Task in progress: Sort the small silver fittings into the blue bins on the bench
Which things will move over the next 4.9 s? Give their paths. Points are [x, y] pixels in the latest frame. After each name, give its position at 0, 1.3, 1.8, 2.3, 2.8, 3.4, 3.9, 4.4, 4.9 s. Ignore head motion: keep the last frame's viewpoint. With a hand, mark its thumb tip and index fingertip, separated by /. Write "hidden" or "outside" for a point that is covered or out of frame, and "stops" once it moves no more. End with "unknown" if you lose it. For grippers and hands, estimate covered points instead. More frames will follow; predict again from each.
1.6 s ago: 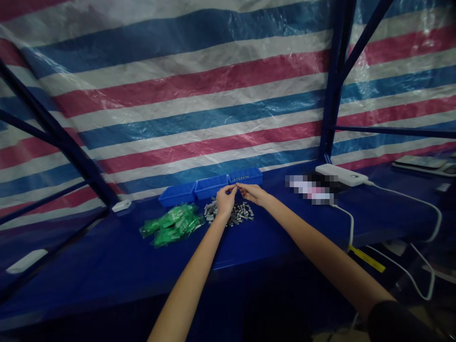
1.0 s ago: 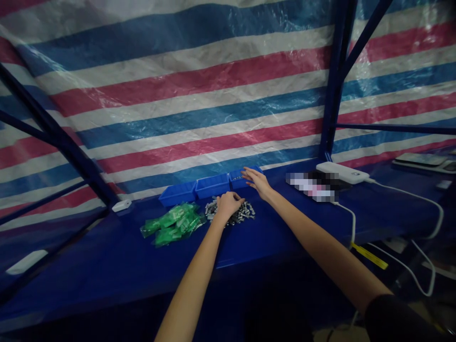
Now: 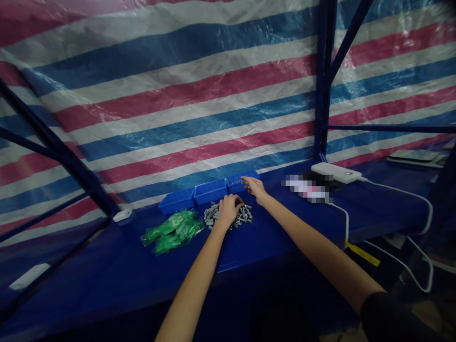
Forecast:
small silver fitting: hidden [237, 196] [232, 188] [234, 187] [240, 180] [241, 182] hidden hidden hidden
left hand: [243, 204]/[242, 202] [239, 198]/[239, 196] [232, 188]/[232, 186] [235, 189]/[235, 188] [251, 204]/[248, 204] [245, 207]/[246, 202] [240, 204]/[243, 197] [231, 191]/[232, 187] [226, 189]/[227, 187]
right hand: [243, 177]/[240, 178] [237, 192]/[236, 195] [233, 189]/[231, 189] [235, 186]/[235, 188] [240, 180]/[238, 176] [243, 184]/[238, 183] [239, 190]/[235, 190] [234, 188]/[232, 195] [230, 192]/[228, 191]

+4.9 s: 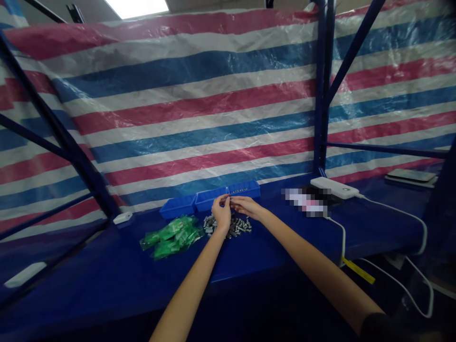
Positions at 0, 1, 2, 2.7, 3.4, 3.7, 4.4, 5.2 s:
small silver fitting: [230, 197] [243, 191] hidden hidden hidden hidden hidden hidden
small silver fitting: hidden hidden hidden hidden hidden [234, 199] [235, 199] [239, 189]
left hand: [227, 198]/[228, 195] [245, 214]/[246, 215] [232, 198]/[232, 196] [236, 205]/[232, 199] [238, 209]/[238, 209] [234, 202]/[235, 198] [234, 199]/[234, 200] [252, 225]/[247, 221]
right hand: [231, 200]/[229, 199] [246, 192]/[241, 189] [234, 198]/[232, 198] [237, 200]/[238, 203] [239, 195]/[237, 196] [235, 198]/[234, 201] [234, 198]/[234, 200] [239, 191]/[237, 188]

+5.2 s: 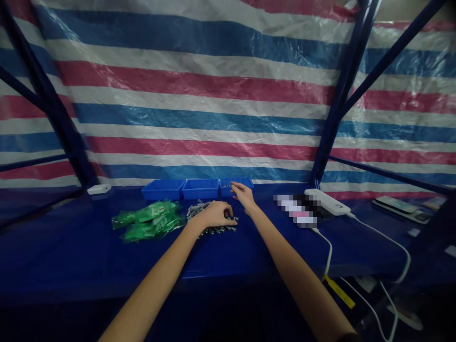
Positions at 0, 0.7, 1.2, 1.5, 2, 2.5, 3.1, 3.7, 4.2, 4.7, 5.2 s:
left hand: [238, 224]/[234, 219] [233, 214]/[231, 215] [226, 196]/[226, 196] [221, 189]/[222, 189] [221, 187]/[222, 195] [236, 203]/[233, 202] [236, 220]/[238, 219] [234, 217]/[235, 218] [234, 211]/[237, 211] [223, 189]/[223, 188] [224, 191]/[225, 191]
right hand: [232, 186]/[230, 183] [230, 196]/[227, 196] [228, 191]/[224, 197] [223, 190]/[221, 191] [223, 190]/[224, 193] [234, 188]/[234, 191] [235, 190]/[234, 193] [235, 190]/[236, 191] [231, 187]/[229, 183] [224, 191]/[220, 192] [225, 189]/[224, 188]

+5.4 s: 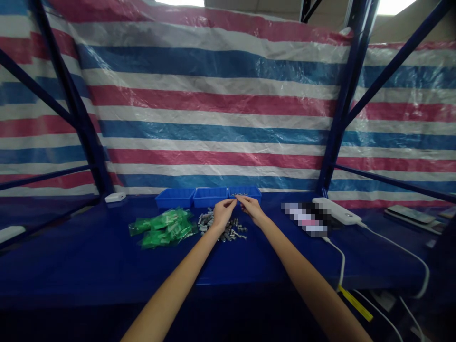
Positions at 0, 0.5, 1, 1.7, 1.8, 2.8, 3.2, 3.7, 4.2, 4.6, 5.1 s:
small silver fitting: hidden hidden hidden hidden hidden [239, 200] [235, 197] [239, 197] [245, 192] hidden hidden
left hand: [236, 201]/[238, 201] [241, 219]/[240, 220] [243, 219]/[238, 220] [240, 216]/[241, 218] [240, 217]/[241, 219] [239, 205]/[239, 203] [235, 198]/[235, 201] [238, 204]/[237, 200] [242, 219]/[239, 218] stops
right hand: [236, 196]/[235, 198] [244, 195]/[243, 198] [246, 195]/[244, 196] [241, 207]/[241, 207] [239, 211]/[240, 209] [239, 198]/[237, 204] [236, 197]/[233, 199] [239, 198]/[238, 198] [246, 196]/[244, 190] [243, 201]/[239, 201] [243, 200]/[240, 201]

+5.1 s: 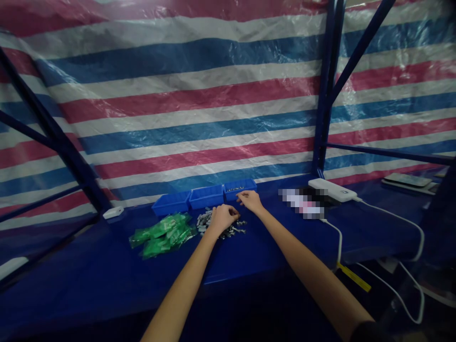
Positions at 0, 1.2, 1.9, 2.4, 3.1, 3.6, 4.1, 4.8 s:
small silver fitting: hidden [232, 201] [227, 193] [238, 193] [241, 190] hidden hidden hidden
small silver fitting: hidden hidden hidden hidden [221, 195] [231, 194] [231, 192] [234, 189]
left hand: [239, 216]/[239, 215] [233, 205]/[233, 205] [227, 194]/[229, 195] [238, 209]/[235, 205] [221, 194]/[221, 196] [229, 197]/[229, 196] [231, 197]/[231, 197] [240, 207]/[238, 202]
right hand: [238, 195]/[236, 197] [232, 199]/[233, 207] [229, 198]/[226, 194] [237, 193]/[237, 196] [241, 191]/[241, 191] [232, 193]/[228, 196] [231, 192]/[231, 196] [237, 190]/[233, 188]

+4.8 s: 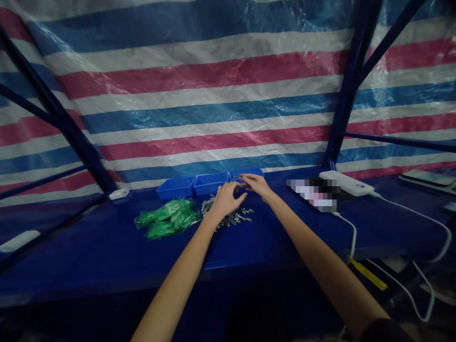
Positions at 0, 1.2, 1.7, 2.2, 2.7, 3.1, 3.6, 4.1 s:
small silver fitting: hidden [235, 186] [235, 181] [240, 185] [247, 177] hidden hidden hidden
left hand: [245, 195]/[243, 190] [238, 189]/[234, 190] [235, 185]/[235, 182] [246, 198]/[240, 195] [251, 208]/[246, 209] [246, 206]/[245, 203] [238, 191]/[238, 192] [234, 186]/[235, 185]
right hand: [243, 177]/[239, 175] [236, 183]/[233, 187] [236, 181]/[232, 181] [240, 186]/[242, 187] [245, 181]/[246, 177] [244, 184]/[241, 183] [237, 187]/[237, 194] [235, 182]/[234, 188]

